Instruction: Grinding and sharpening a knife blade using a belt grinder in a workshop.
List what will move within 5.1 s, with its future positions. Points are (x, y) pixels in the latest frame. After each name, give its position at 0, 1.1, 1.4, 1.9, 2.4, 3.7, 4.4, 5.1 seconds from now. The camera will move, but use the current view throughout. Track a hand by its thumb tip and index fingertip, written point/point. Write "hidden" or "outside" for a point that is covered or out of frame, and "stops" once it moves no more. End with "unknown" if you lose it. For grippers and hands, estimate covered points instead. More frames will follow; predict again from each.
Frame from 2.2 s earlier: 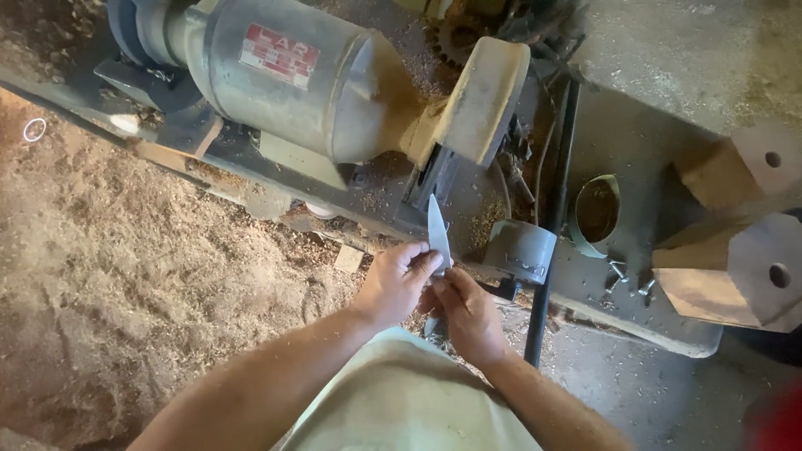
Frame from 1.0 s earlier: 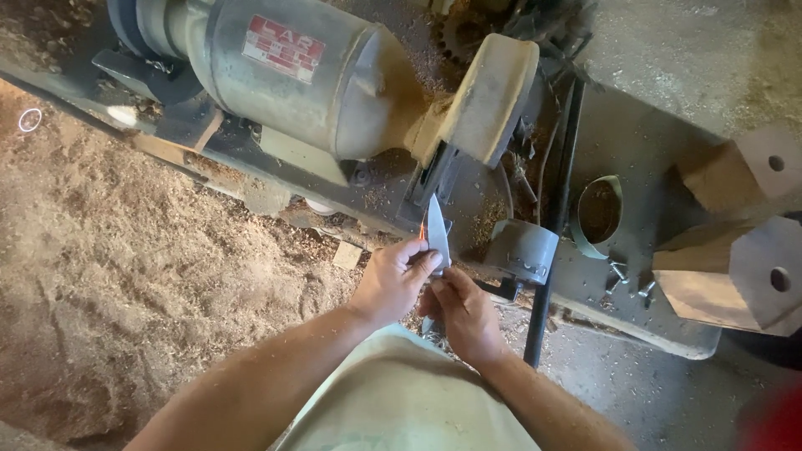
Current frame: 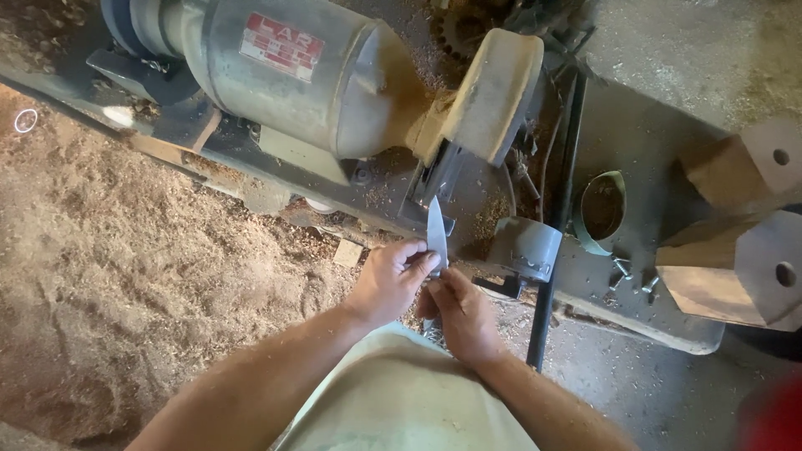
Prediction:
small steel knife with dark handle: (437, 243) (434, 243) (434, 243) (434, 240) (433, 244) (433, 244) (434, 242) (447, 256)
left hand: (435, 253)/(436, 264) (430, 251)/(435, 260) (430, 252)/(433, 263) (426, 246)/(431, 258) (426, 250)/(428, 263) (429, 250)/(428, 266) (427, 249)/(432, 263) (437, 275)/(435, 275)
right hand: (433, 282)/(419, 293) (429, 283)/(414, 292) (429, 284)/(417, 292) (428, 280)/(415, 289) (429, 283)/(414, 294) (426, 287)/(414, 292) (425, 282)/(413, 290) (423, 294)/(402, 283)

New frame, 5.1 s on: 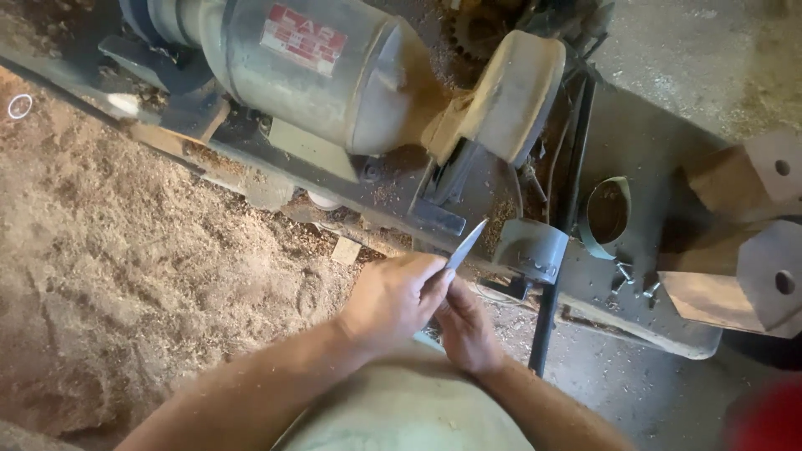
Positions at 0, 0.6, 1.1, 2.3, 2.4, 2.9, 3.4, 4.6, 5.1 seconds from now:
small steel knife with dark handle: (459, 256) (446, 245) (443, 242) (439, 244) (439, 243) (439, 243) (439, 248) (481, 286) (485, 291)
left hand: (449, 274)/(447, 274) (440, 261)/(439, 266) (434, 250)/(434, 265) (429, 251)/(431, 269) (431, 251)/(433, 267) (431, 250)/(433, 266) (426, 257)/(430, 272) (471, 307)/(468, 306) (474, 312)/(457, 323)
right hand: (434, 293)/(412, 281) (428, 289)/(418, 301) (431, 287)/(418, 291) (424, 290)/(415, 297) (424, 289)/(415, 297) (424, 289)/(414, 296) (428, 295)/(418, 298) (448, 330)/(439, 324) (452, 336)/(432, 329)

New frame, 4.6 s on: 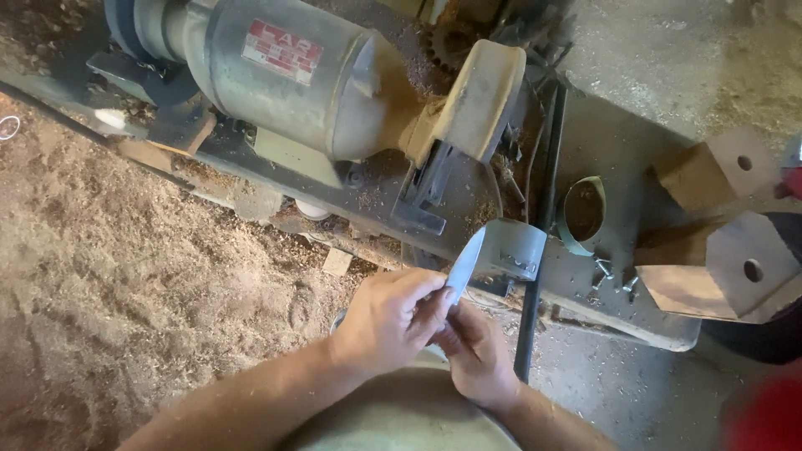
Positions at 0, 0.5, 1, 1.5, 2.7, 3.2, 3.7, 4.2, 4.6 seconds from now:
small steel knife with dark handle: (459, 278) (462, 282) (455, 272) (442, 277) (415, 298) (412, 285) (439, 299) (445, 268) (423, 244)
left hand: (448, 296)/(447, 296) (451, 300)/(435, 311) (443, 290)/(435, 299) (428, 298)/(460, 302) (397, 291)/(439, 312) (412, 317)/(426, 324) (431, 333)/(464, 333) (435, 288)/(448, 302) (406, 256)/(414, 275)
right hand: (430, 323)/(422, 318) (433, 328)/(414, 322) (432, 319)/(409, 312) (438, 337)/(416, 313) (425, 343)/(412, 323) (427, 336)/(415, 327) (443, 344)/(412, 327) (431, 306)/(413, 301) (401, 276)/(394, 274)

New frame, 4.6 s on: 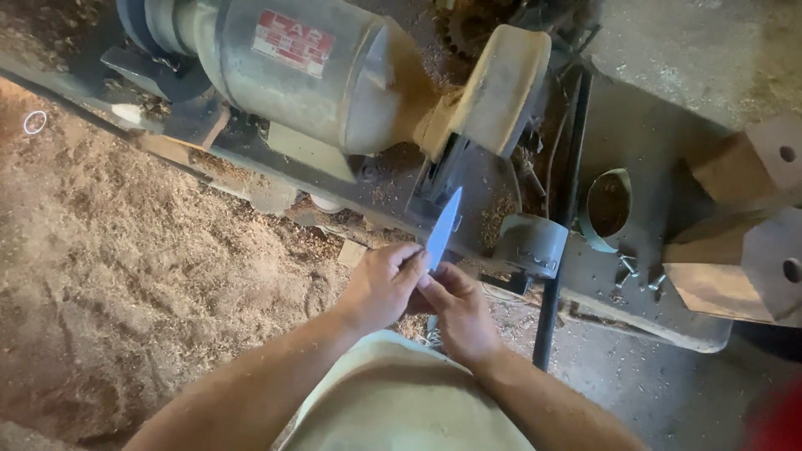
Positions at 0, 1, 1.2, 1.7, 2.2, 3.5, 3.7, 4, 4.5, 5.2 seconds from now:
right hand: (415, 276)/(408, 273) (417, 279)/(411, 277) (419, 280)/(411, 278) (420, 287)/(412, 283) (418, 288)/(411, 285) (414, 294)/(409, 291) (416, 289)/(408, 289) (421, 280)/(413, 280) (418, 279)/(412, 278) (414, 288)/(408, 289)

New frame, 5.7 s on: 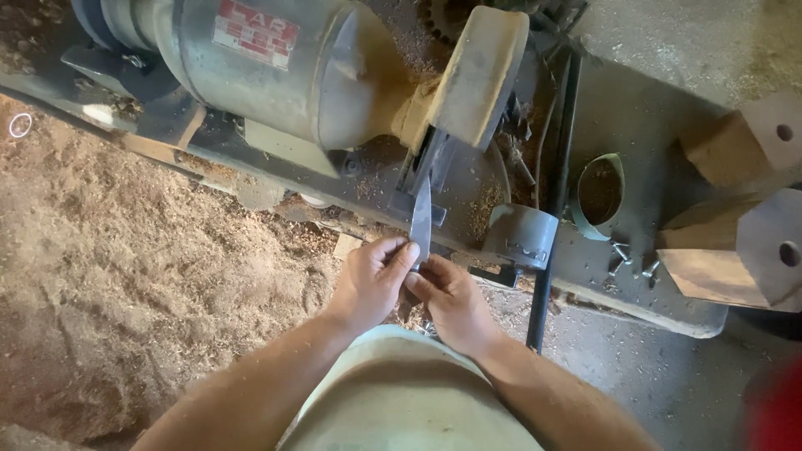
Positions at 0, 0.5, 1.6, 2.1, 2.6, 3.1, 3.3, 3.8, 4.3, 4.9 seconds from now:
small steel knife with dark handle: (421, 231) (420, 241) (437, 332) (412, 350) (403, 353) (423, 309) (421, 296) (429, 263) (429, 263) (414, 259)
left hand: (411, 245)/(417, 268) (410, 257)/(418, 280) (412, 363)/(421, 369) (399, 392)/(399, 387) (390, 394)/(395, 388) (401, 331)/(409, 350) (408, 301)/(410, 328) (419, 269)/(423, 293) (419, 268)/(419, 295) (402, 270)/(407, 296)
right hand: (399, 277)/(394, 278) (398, 290)/(392, 288) (420, 381)/(414, 369) (395, 417)/(382, 412) (390, 412)/(375, 410) (400, 371)/(395, 357) (414, 367)/(409, 359) (448, 366)/(431, 355) (442, 364)/(426, 356) (442, 362)/(424, 355)

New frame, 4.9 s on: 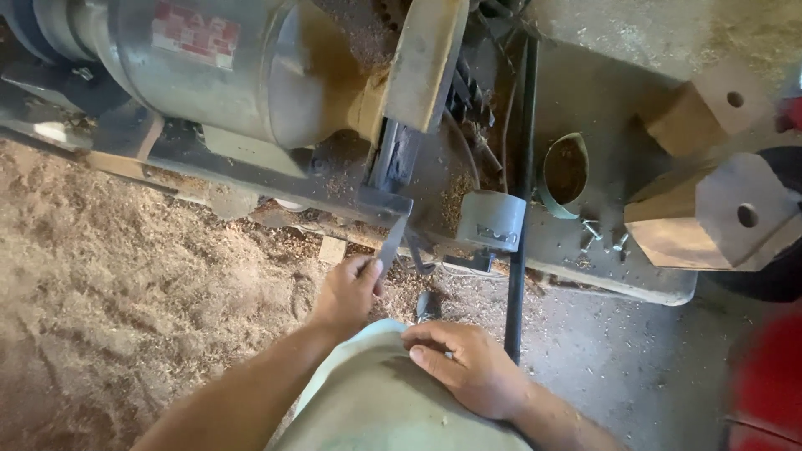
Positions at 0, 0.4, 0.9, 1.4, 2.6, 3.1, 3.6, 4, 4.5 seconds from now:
small steel knife with dark handle: (387, 253) (370, 240) (359, 244) (374, 288) (380, 320) (382, 312) (373, 316) (353, 341) (362, 349)
left hand: (376, 265)/(383, 290) (365, 248)/(369, 273) (354, 253)/(358, 277) (358, 301)/(358, 324) (365, 328)/(364, 329) (359, 320)/(369, 347) (363, 318)/(371, 354) (353, 345)/(360, 382) (362, 346)/(371, 383)
right hand: (417, 351)/(401, 346) (409, 353)/(395, 344) (404, 357)/(390, 349) (398, 359)/(389, 358) (393, 343)/(389, 347) (397, 342)/(391, 347) (398, 347)/(392, 350) (399, 355)/(391, 357) (404, 359)/(386, 350)

